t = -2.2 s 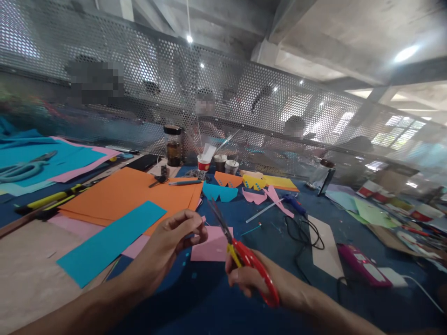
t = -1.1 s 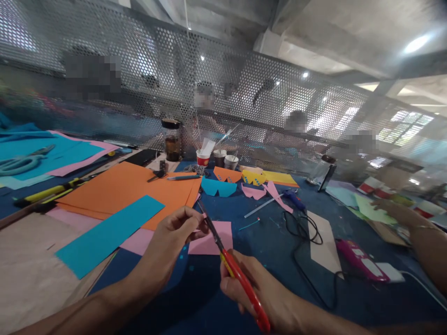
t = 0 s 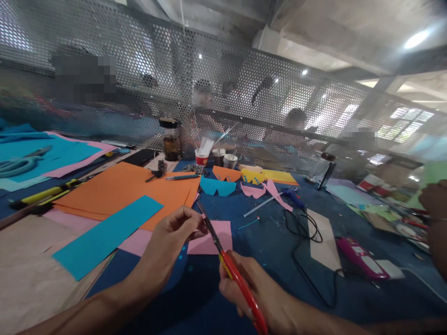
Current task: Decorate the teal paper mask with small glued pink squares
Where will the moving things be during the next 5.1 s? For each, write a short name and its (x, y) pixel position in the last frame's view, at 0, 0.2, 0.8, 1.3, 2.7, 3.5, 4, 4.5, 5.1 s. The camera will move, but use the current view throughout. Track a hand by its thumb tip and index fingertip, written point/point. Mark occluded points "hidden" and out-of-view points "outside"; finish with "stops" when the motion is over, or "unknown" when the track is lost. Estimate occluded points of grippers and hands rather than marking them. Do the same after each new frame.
red and yellow scissors: (226, 258) (226, 258) (225, 258) (225, 258) (249, 237) (260, 240) stops
small pink paper piece: (204, 218) (204, 218) (203, 218) (203, 219) (213, 234) (217, 238) (214, 234) (212, 238) (216, 234)
left hand: (204, 214)/(201, 227) (204, 215)/(201, 227) (204, 214)/(201, 226) (204, 215)/(200, 228) (214, 230)/(210, 242) (216, 237)/(215, 249) (218, 234)/(210, 239) (212, 242)/(210, 247) (220, 240)/(214, 240)
right hand: (223, 286)/(224, 286) (223, 291)/(225, 287) (223, 287)/(224, 285) (218, 287)/(225, 287) (247, 236)/(245, 236) (221, 238)/(221, 242) (216, 231)/(219, 235) (216, 237)/(216, 238) (217, 228)/(217, 233)

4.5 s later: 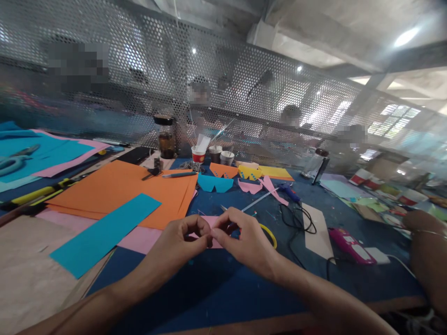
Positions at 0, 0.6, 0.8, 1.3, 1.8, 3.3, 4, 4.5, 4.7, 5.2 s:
red and yellow scissors: (260, 232) (260, 232) (260, 232) (260, 232) (260, 232) (228, 246) stops
small pink paper piece: (211, 232) (215, 228) (215, 228) (217, 227) (215, 228) (204, 221) stops
left hand: (212, 236)/(209, 240) (219, 233)/(213, 234) (218, 230)/(211, 234) (218, 232)/(214, 231) (217, 230)/(212, 235) (202, 216)/(199, 224) (200, 220)/(196, 226) stops
right hand: (215, 230)/(215, 232) (216, 222)/(216, 227) (216, 224)/(215, 228) (217, 223)/(217, 228) (215, 225)/(215, 229) (227, 265)/(231, 262) (226, 264)/(235, 265) (230, 265)/(235, 266) (229, 265)/(234, 266) (232, 267)/(236, 267)

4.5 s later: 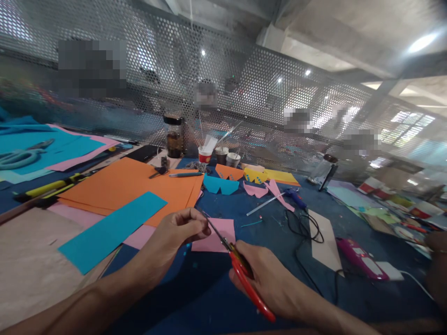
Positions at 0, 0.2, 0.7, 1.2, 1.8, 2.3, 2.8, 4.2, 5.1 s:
red and yellow scissors: (235, 255) (234, 255) (234, 255) (234, 255) (234, 255) (234, 256) (266, 241) (275, 245) (275, 245)
small pink paper piece: (209, 225) (209, 225) (209, 225) (209, 226) (209, 226) (209, 226) (212, 231) (217, 230) (218, 228)
left hand: (209, 223)/(203, 230) (209, 224)/(204, 230) (210, 224)/(203, 230) (209, 224)/(204, 230) (211, 224)/(204, 231) (211, 223)/(203, 232) (215, 223)/(211, 231) (218, 229)/(218, 236) (216, 225)/(214, 231)
right hand: (236, 272)/(241, 273) (235, 272)/(240, 273) (238, 274)/(242, 274) (238, 274)/(241, 274) (239, 275)/(241, 275) (240, 275)/(243, 277) (268, 252)/(271, 248) (220, 228)/(214, 227) (224, 228)/(219, 225)

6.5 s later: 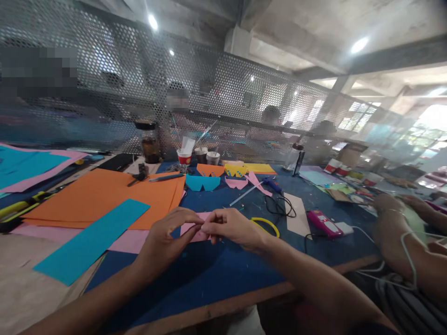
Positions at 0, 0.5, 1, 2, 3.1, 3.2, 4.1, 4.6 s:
red and yellow scissors: (257, 226) (257, 226) (257, 226) (257, 226) (250, 226) (250, 225) (229, 206) (156, 195)
left hand: (200, 225)/(204, 224) (202, 225)/(205, 228) (202, 227)/(203, 232) (201, 229)/(204, 234) (177, 207)/(179, 217) unknown
right hand: (201, 228)/(204, 232) (202, 225)/(206, 233) (202, 231)/(207, 235) (205, 232)/(209, 237) (255, 233)/(258, 225) (254, 234)/(258, 226) (231, 213)/(237, 208) (160, 202)/(173, 193)

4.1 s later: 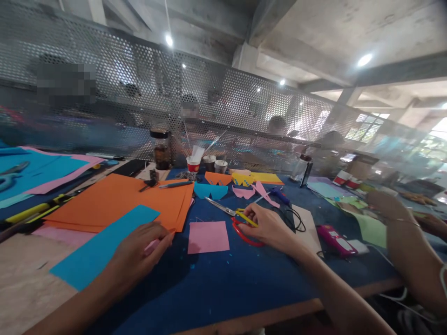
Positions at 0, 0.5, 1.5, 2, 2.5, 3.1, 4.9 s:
red and yellow scissors: (239, 217) (168, 202) (158, 209) stops
teal paper mask: (211, 192) (211, 192) (211, 192) (214, 189) (221, 184) (229, 197) (200, 207)
left hand: (172, 239)/(168, 247) (168, 246)/(173, 248) (191, 196)/(193, 193) (206, 185)/(209, 182) (211, 183)/(214, 183) (218, 195)/(219, 195) (198, 206)/(198, 201)
right hand: (241, 225)/(247, 219) (171, 210)/(183, 201) (256, 190)/(253, 192) (257, 192)/(253, 194) (247, 192)/(246, 190) (240, 194)/(239, 190) (278, 194)/(282, 190)

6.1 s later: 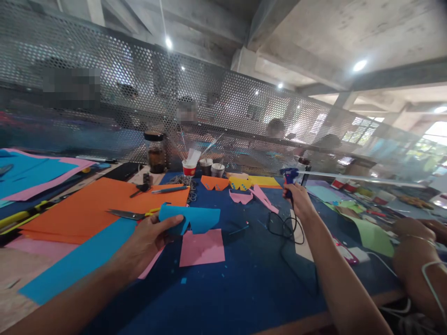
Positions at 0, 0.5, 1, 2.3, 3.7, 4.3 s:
teal paper mask: (190, 219) (189, 217) (194, 222) (202, 226) (203, 223) (198, 212)
blue hot glue gun: (291, 177) (256, 197) (241, 214) (246, 209) stops
left hand: (187, 216)/(184, 216) (185, 216)/(184, 212) (189, 220)/(186, 219) (193, 223)/(193, 222) (188, 231)/(195, 224) (185, 218)/(184, 216)
right hand: (280, 181)/(280, 180) (243, 205)/(240, 206) (228, 223)/(231, 219) (228, 222)/(231, 217) (228, 224)/(230, 219) (233, 220)/(230, 218)

